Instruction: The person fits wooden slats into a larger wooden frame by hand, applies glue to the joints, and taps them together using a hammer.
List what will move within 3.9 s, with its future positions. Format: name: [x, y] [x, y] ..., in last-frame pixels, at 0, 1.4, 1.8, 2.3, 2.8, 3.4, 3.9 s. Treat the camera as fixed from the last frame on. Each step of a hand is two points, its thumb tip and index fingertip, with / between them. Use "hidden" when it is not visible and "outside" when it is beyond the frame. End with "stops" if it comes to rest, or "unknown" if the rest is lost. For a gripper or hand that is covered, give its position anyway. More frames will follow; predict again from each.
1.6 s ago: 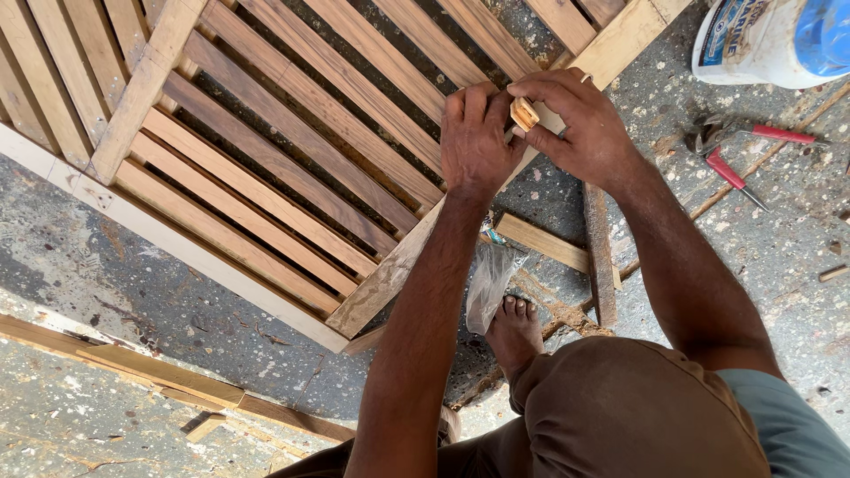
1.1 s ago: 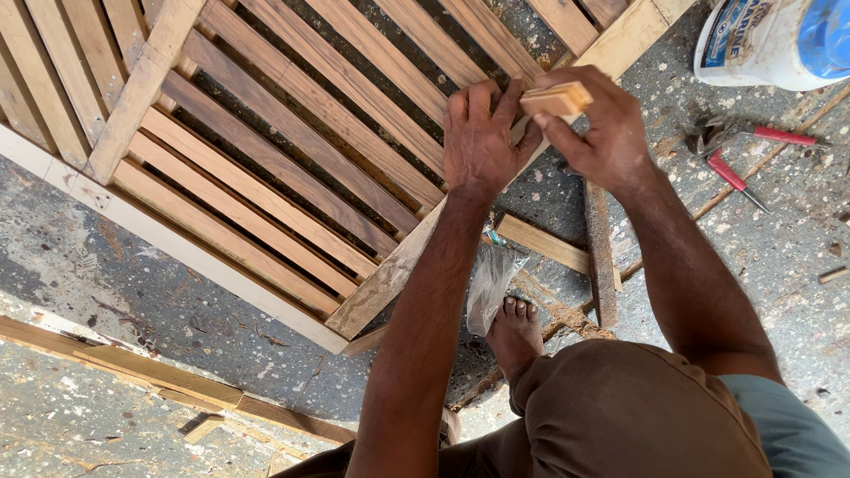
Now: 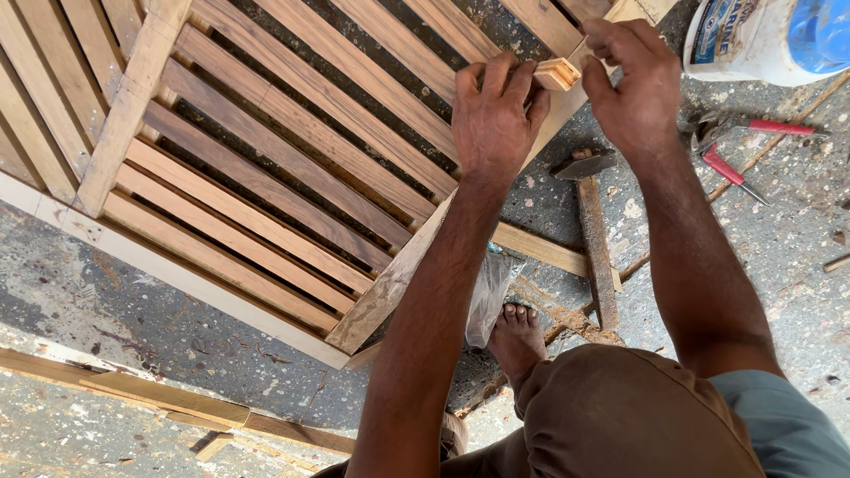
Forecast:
bundle of short wooden spacer strips: [556, 74] [562, 75] [563, 75] [569, 67] [606, 66] [607, 37] [598, 41]
left hand: [547, 94]/[529, 64] [548, 93]/[533, 63] [546, 92]/[532, 62] [556, 96]/[538, 55] [567, 100]/[534, 50] [567, 61]/[545, 51] [572, 62]/[558, 26]
right hand: [592, 60]/[589, 30] [493, 16]/outside [494, 18]/outside [559, 92]/[562, 44] [596, 68]/[600, 43] [597, 52]/[603, 22] [616, 43]/outside

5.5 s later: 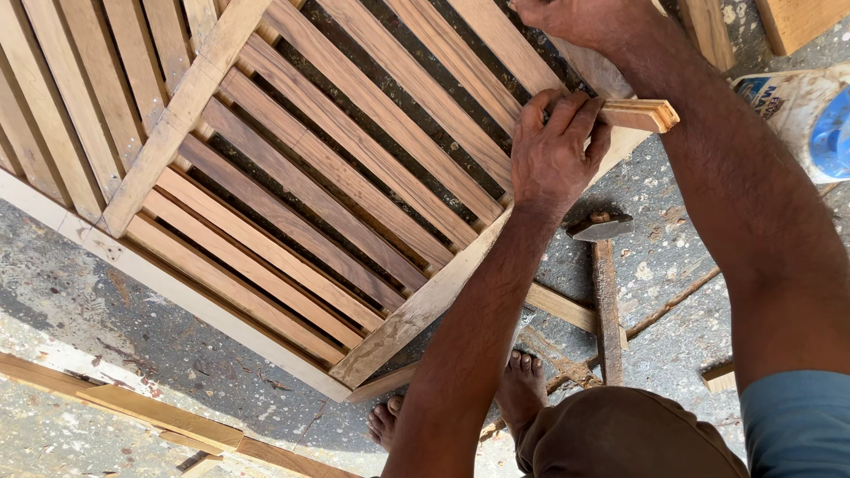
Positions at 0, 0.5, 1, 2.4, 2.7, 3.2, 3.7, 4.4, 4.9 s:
bundle of short wooden spacer strips: [637, 114] [626, 105] hidden [710, 88] [689, 82] [670, 86] [705, 150] [660, 158] [633, 182]

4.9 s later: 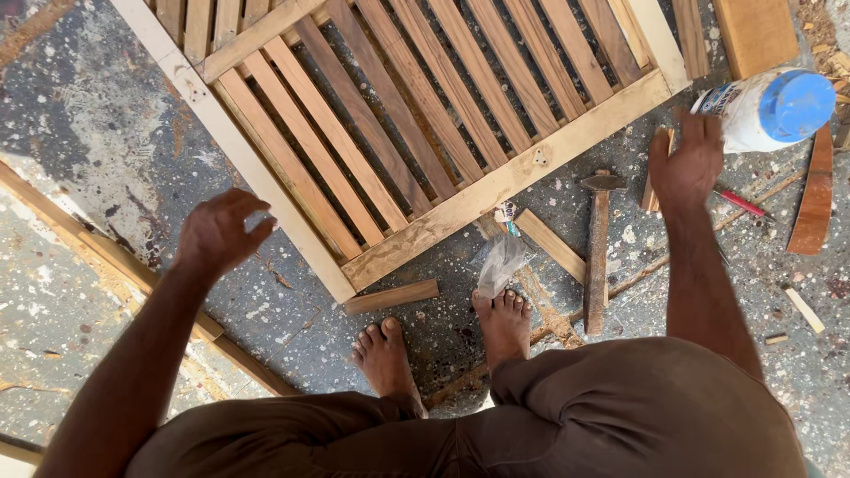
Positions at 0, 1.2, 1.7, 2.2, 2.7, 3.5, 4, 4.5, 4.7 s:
long dark-grained wooden slat: [689, 37] [689, 37] [689, 37] [689, 37] [689, 37] [689, 37] [712, 21] [617, 58] [574, 75]
left hand: [272, 221]/[264, 207] [229, 237]/[220, 231] [390, 320]/[390, 301] [384, 295]/[382, 282] [333, 253]/[329, 248] [371, 294]/[369, 290] [367, 284]/[365, 282] [352, 269]/[349, 267] [345, 260]/[341, 256]
right hand: [664, 136]/[678, 116] [643, 142]/[642, 123] [604, 187]/[599, 172] [592, 188]/[586, 173] [568, 194]/[559, 181] [542, 173]/[535, 162] [718, 44]/[743, 17] unknown

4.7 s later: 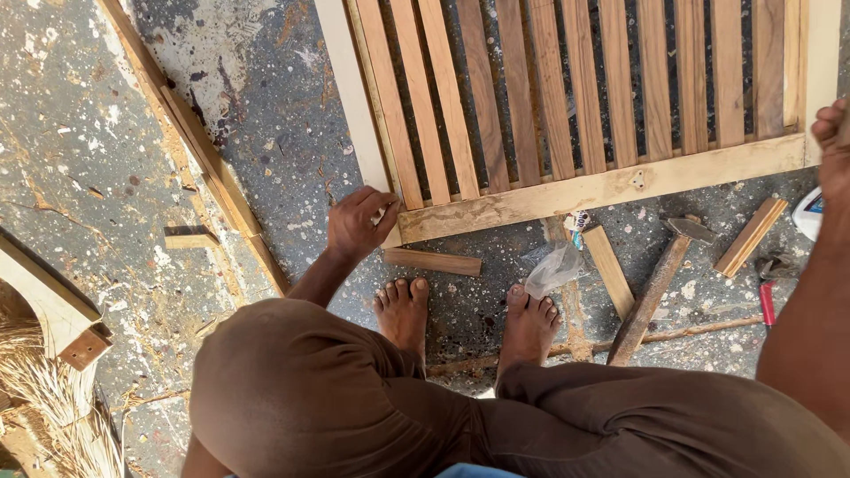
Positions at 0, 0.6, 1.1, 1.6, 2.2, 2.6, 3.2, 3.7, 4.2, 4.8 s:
long dark-grained wooden slat: [698, 100] [529, 105] [499, 102] [504, 100] [503, 106] stops
long light-colored wooden slat: [390, 100] [390, 100] [390, 100] [390, 100] [390, 100] [390, 100] [390, 100] [385, 112] [386, 111] [367, 115]
left hand: [395, 204]/[393, 198] [402, 167]/[400, 160] [404, 169]/[401, 163] [398, 164]/[393, 159] [411, 142]/[376, 149] [415, 141]/[387, 154] [443, 156]/[418, 156] [417, 149]/[384, 156] [382, 148]/[390, 153] [367, 146]/[380, 145]
right hand: [820, 97]/[830, 82] [552, 211]/[564, 184] [543, 190]/[566, 155] [534, 198]/[562, 160] [533, 201]/[563, 161] [534, 204]/[563, 163] [536, 203]/[564, 162] stops

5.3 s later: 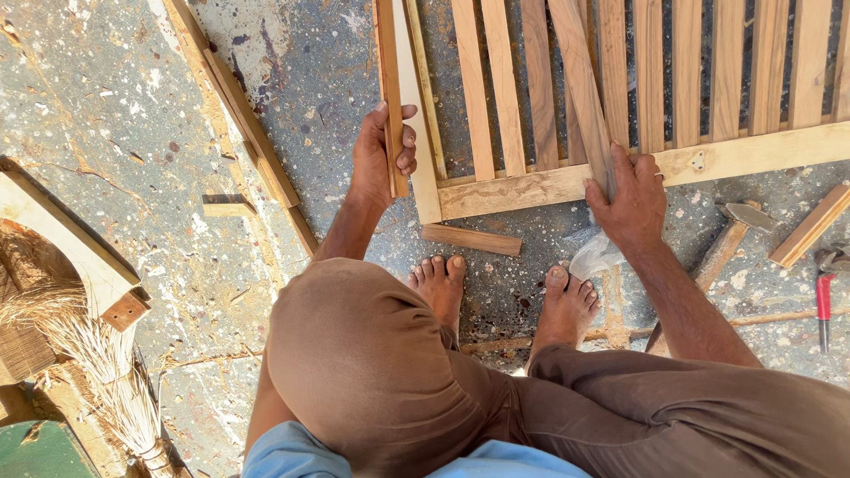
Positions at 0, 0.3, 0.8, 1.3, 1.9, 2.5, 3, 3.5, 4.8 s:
long dark-grained wooden slat: [579, 73] [580, 74] [577, 86] [491, 72] [440, 66] [445, 72] [454, 90] [454, 93] [447, 59]
long light-colored wooden slat: [390, 82] [336, 74] [318, 104] stops
left hand: [380, 106]/[410, 115] [362, 125]/[349, 129] [408, 120]/[403, 114] [473, 83]/[483, 72] [441, 79]/[426, 62] [445, 75]/[430, 58] [447, 75]/[433, 60] [451, 79]/[435, 57] [436, 85]/[445, 72]
right hand: [589, 187]/[618, 147] [591, 186]/[619, 150] [596, 182]/[587, 162] [538, 161]/[554, 126] [439, 149]/[464, 112] [443, 146]/[465, 108] [455, 143]/[469, 116] [466, 178]/[474, 154] [449, 150]/[458, 123]

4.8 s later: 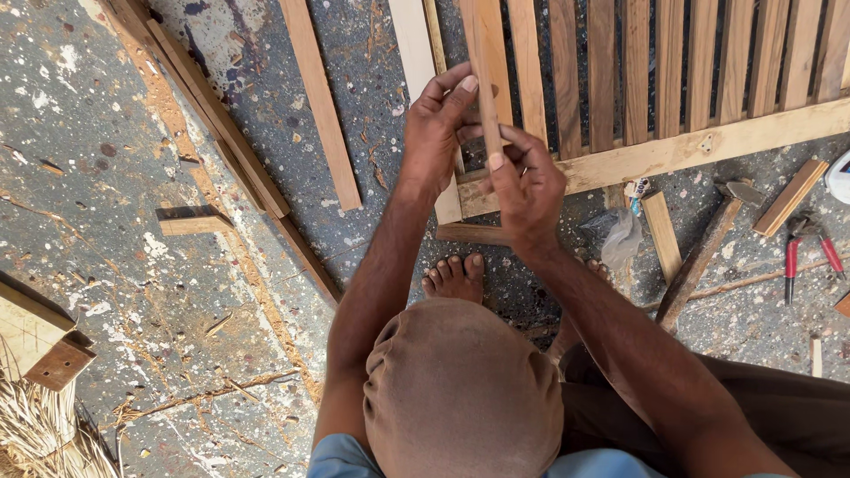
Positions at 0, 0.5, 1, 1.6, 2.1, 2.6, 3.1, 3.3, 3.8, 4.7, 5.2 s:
long dark-grained wooden slat: [483, 53] [492, 103] [526, 91] [462, 83] stops
right hand: [493, 160]/[497, 127] [515, 105]/[509, 94] [540, 94]/[532, 74] [472, 134]/[480, 100] [481, 130]/[484, 101] [479, 136]/[481, 105] [467, 175]/[478, 137] [470, 171]/[480, 136] [470, 170]/[478, 137] [467, 167]/[479, 150] [469, 173]/[480, 149]

